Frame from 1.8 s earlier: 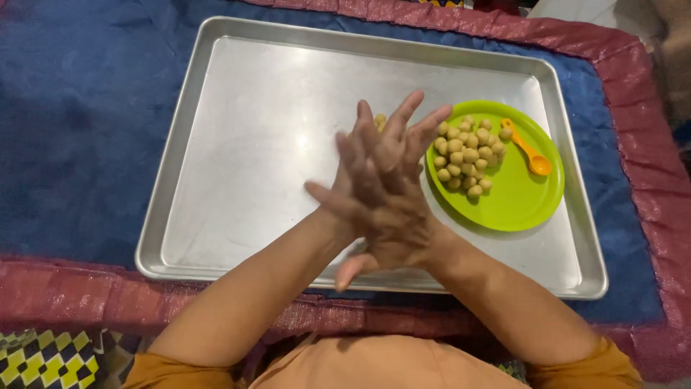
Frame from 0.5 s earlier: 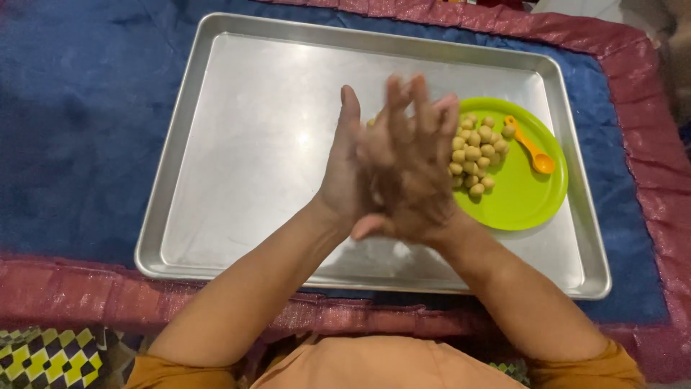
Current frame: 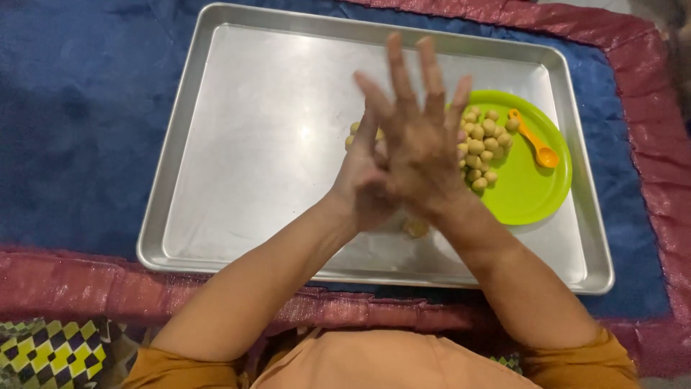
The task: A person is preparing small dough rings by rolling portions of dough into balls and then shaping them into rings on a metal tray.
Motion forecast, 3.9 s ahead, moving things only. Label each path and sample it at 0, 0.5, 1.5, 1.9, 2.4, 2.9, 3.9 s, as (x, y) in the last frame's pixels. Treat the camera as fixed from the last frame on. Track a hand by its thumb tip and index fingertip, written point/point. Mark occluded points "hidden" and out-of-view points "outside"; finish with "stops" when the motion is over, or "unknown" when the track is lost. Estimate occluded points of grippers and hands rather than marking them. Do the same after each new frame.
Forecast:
lump of yellow dough: (416, 227) (416, 227) (405, 222) (402, 222) (407, 224) (410, 225) (413, 229)
left hand: (368, 115)/(412, 94) (370, 99)/(431, 110) (387, 113)/(410, 104) (390, 115)/(411, 104) (392, 116)/(413, 105) (393, 117)/(413, 106) (366, 88)/(423, 92)
right hand: (359, 188)/(358, 84) (421, 148)/(422, 148) (411, 233)/(410, 213) (414, 225)/(414, 219) (415, 221)/(413, 217) (424, 233)/(421, 219) (400, 132)/(385, 117)

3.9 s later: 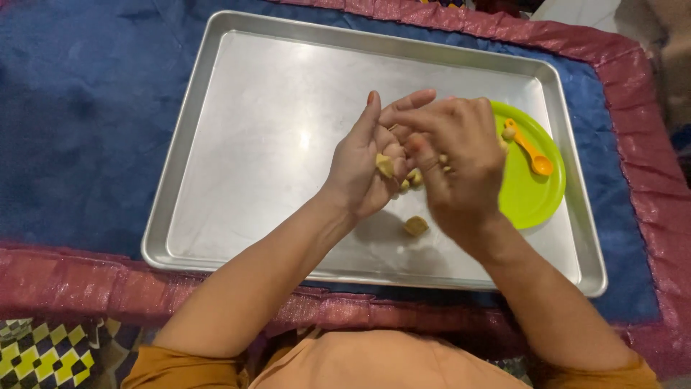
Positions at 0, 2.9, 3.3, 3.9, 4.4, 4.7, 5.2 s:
lump of yellow dough: (416, 226) (416, 226) (416, 226) (416, 226) (416, 226) (412, 227) (412, 210)
small yellow dough ball: (384, 165) hidden hidden (408, 152) hidden hidden hidden
left hand: (376, 91)/(431, 96) (371, 104)/(446, 99) (377, 109)/(431, 82) (359, 95)/(437, 108) (387, 110)/(414, 101) (393, 115)/(415, 106) (403, 126)/(417, 117)
right hand: (412, 132)/(396, 117) (360, 240)/(350, 127) (369, 214)/(367, 98) (416, 135)/(412, 103) (477, 153)/(481, 136) (412, 237)/(411, 217) (414, 220)/(419, 200)

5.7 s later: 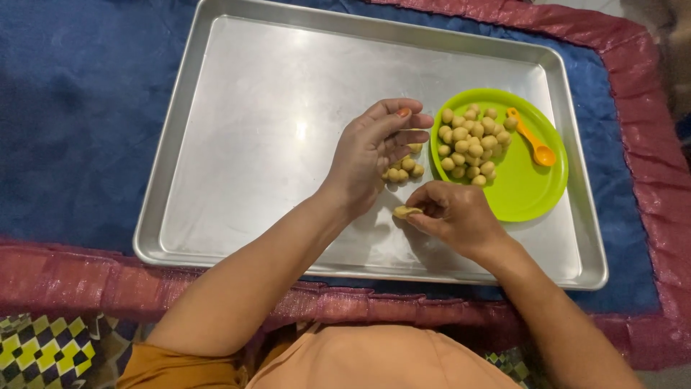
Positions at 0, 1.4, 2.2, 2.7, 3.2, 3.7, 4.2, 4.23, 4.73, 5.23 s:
small yellow dough ball: hidden (382, 159) (405, 140) (418, 128) (425, 135) hidden hidden hidden hidden (398, 168)
left hand: (402, 114)/(418, 107) (361, 85)/(434, 103) (440, 139)/(438, 134) (416, 115)/(429, 110) (429, 133)/(437, 109) (374, 116)/(432, 79) (365, 84)/(444, 69) (352, 81)/(431, 60) (400, 150)/(441, 84) (348, 82)/(439, 67)
right hand: (408, 218)/(409, 203) (376, 169)/(378, 161) (440, 144)/(441, 146) (416, 206)/(417, 199) (484, 120)/(471, 95) (346, 233)/(325, 101) (372, 220)/(374, 93) (356, 253)/(339, 132) (367, 248)/(355, 126) (362, 228)/(365, 93)

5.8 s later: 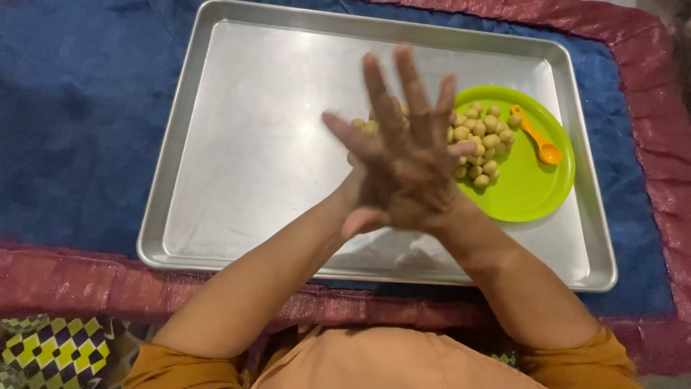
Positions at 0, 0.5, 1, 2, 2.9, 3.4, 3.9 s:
lump of yellow dough: hidden hidden hidden (404, 205) (429, 156) (433, 158) hidden
left hand: (351, 92)/(447, 88) (338, 78)/(439, 66) (336, 184)/(353, 129) (408, 123)/(419, 112) (428, 156)/(428, 153) (400, 109)/(420, 104) (396, 101)/(409, 94)
right hand: (345, 244)/(322, 131) (369, 210)/(369, 84) (352, 190)/(344, 84) (407, 212)/(412, 197) (425, 161)/(430, 149) (444, 165)/(433, 150) (392, 220)/(402, 210)

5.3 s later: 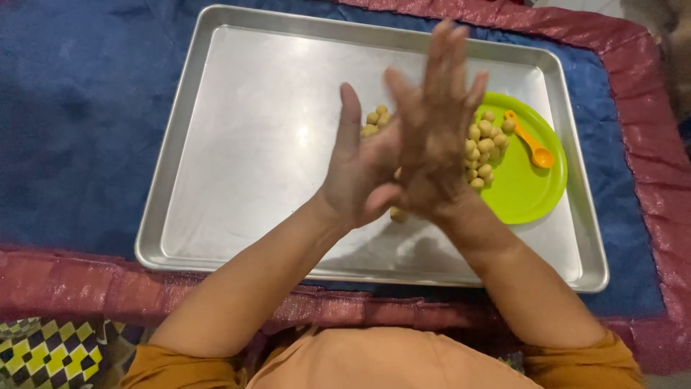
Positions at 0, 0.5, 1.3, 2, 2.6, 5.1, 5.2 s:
small yellow dough ball: (397, 173) hidden hidden hidden (400, 149) hidden hidden
left hand: (347, 92)/(441, 81) (356, 109)/(443, 96) (359, 98)/(435, 81) (378, 117)/(435, 99) (357, 93)/(435, 110) (401, 130)/(451, 119) (362, 104)/(448, 84)
right hand: (370, 217)/(375, 90) (335, 278)/(306, 174) (348, 256)/(319, 148) (347, 266)/(310, 158) (421, 117)/(412, 75) (346, 265)/(326, 160) (378, 211)/(386, 89)

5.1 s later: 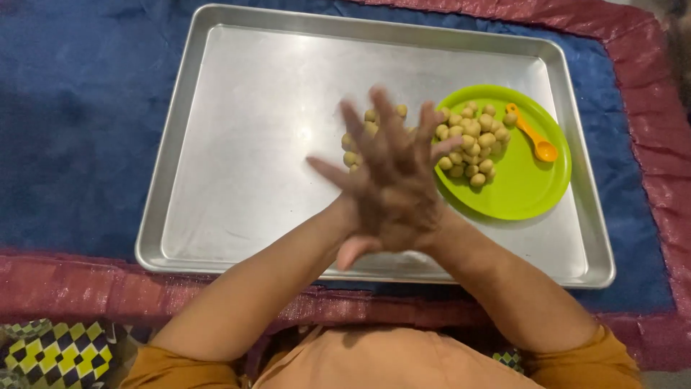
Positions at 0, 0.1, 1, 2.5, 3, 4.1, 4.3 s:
left hand: (396, 126)/(446, 113) (354, 101)/(442, 77) (391, 109)/(471, 90) (353, 116)/(438, 96) (367, 123)/(426, 98) (279, 87)/(317, 73) (279, 89)/(330, 70)
right hand: (342, 265)/(318, 160) (372, 210)/(377, 85) (382, 259)/(352, 142) (364, 238)/(352, 123) (369, 192)/(356, 89) (367, 147)/(361, 132) (375, 124)/(376, 118)

